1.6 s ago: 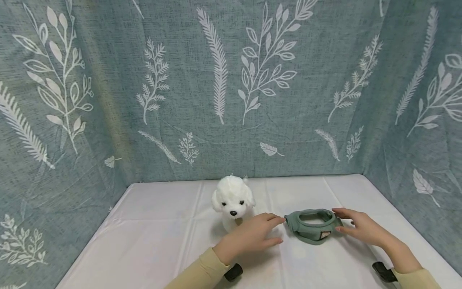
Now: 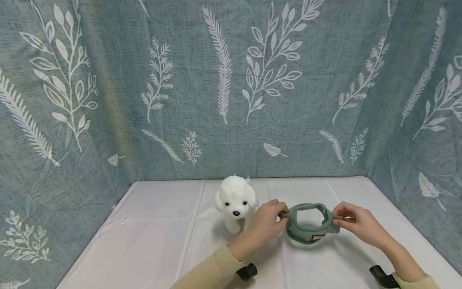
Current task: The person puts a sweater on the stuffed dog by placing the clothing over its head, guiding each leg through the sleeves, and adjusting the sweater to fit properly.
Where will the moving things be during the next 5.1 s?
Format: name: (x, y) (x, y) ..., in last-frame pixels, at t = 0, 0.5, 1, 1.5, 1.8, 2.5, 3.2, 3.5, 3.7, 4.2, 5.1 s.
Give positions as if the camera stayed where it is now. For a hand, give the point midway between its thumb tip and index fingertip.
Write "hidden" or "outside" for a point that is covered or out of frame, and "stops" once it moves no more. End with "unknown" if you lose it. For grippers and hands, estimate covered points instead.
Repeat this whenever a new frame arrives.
small green sweater with badge: (310, 224) (299, 212) (275, 194) (250, 183) (239, 182) (232, 186) stops
left hand: (277, 214) (268, 201) (241, 182) (217, 173) (206, 171) (200, 175) (202, 182) (203, 187) (204, 188) (195, 183) (216, 204)
right hand: (319, 216) (311, 201) (290, 182) (265, 171) (253, 169) (243, 171) (246, 177) (246, 179) (247, 179) (256, 180) (240, 193)

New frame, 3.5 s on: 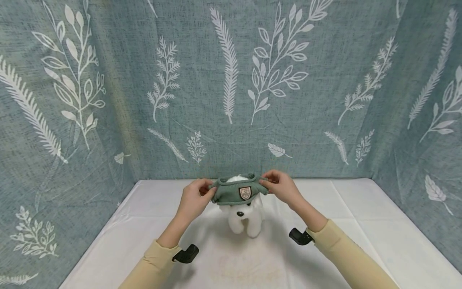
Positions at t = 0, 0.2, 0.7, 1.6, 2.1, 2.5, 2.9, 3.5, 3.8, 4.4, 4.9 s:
small green sweater with badge: (237, 191) (238, 191) (237, 190) (235, 188) (236, 190) (237, 194) (239, 201) (241, 204) stops
left hand: (208, 186) (209, 188) (200, 182) (220, 203) (215, 206) (218, 205) (217, 210) (219, 210) (219, 208) (204, 191) (220, 183)
right hand: (250, 179) (251, 179) (261, 181) (244, 193) (246, 199) (246, 202) (247, 206) (249, 213) (249, 211) (253, 202) (245, 180)

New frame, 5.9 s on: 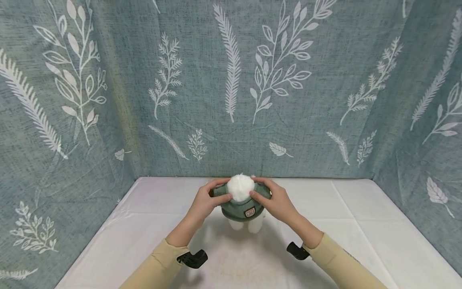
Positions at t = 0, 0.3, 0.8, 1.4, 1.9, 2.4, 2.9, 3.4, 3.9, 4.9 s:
white stuffed dog: (240, 189) (240, 189) (240, 189) (240, 189) (240, 189) (240, 189) (243, 188) (243, 189) (244, 191) (246, 199)
small green sweater with badge: (241, 206) (242, 207) (242, 208) (243, 208) (244, 207) (243, 206) (243, 206) (243, 208) (243, 210) (244, 219)
left hand: (223, 185) (222, 186) (222, 188) (222, 189) (223, 187) (225, 180) (228, 180) (232, 184) (234, 187) (234, 188)
right hand: (241, 184) (243, 185) (244, 186) (245, 188) (246, 187) (258, 187) (240, 215) (236, 212) (239, 215) (238, 232)

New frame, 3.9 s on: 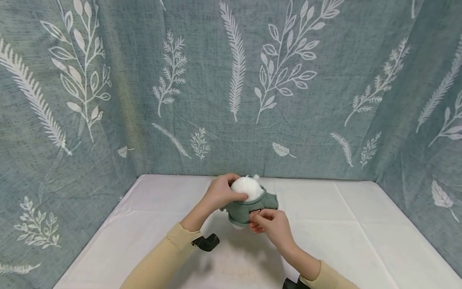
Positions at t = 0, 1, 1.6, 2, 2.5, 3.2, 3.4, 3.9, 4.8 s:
white stuffed dog: (248, 190) (249, 199) (248, 202) stops
small green sweater with badge: (246, 210) (247, 219) (247, 224) (246, 224) (244, 222) stops
right hand: (241, 215) (241, 232) (241, 237) (240, 235) (238, 225) (260, 199) (261, 195) (259, 202) (261, 208)

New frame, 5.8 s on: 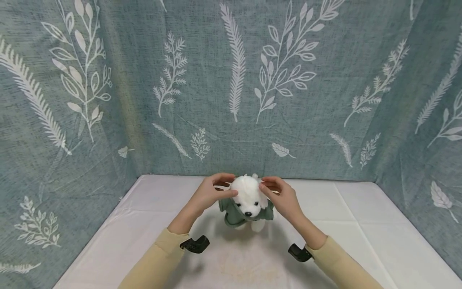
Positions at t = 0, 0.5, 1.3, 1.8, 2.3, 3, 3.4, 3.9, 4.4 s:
left hand: (228, 183) (221, 192) (216, 198) (218, 201) (221, 201) (219, 201) (218, 200) (215, 197) (216, 196)
right hand: (250, 181) (238, 183) (239, 184) (239, 184) (244, 185) (260, 206) (262, 199) stops

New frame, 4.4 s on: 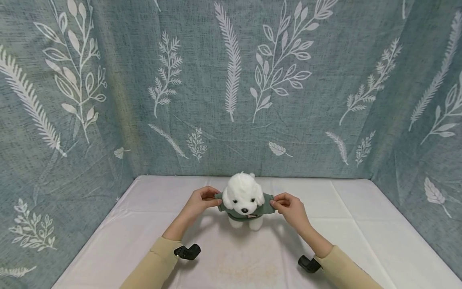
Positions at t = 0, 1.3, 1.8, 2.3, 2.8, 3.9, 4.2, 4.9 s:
white stuffed dog: (244, 201) (243, 201) (252, 203) (253, 203) (250, 202) (251, 205) (254, 211) (258, 213)
small green sweater with badge: (244, 216) (243, 217) (254, 218) (256, 215) (253, 213) (249, 207) (251, 209) (254, 206)
left hand: (213, 196) (223, 191) (228, 190) (226, 190) (223, 183) (226, 187) (227, 192) (229, 191)
right hand: (261, 199) (248, 194) (253, 190) (252, 190) (251, 193) (250, 203) (253, 204) (256, 200)

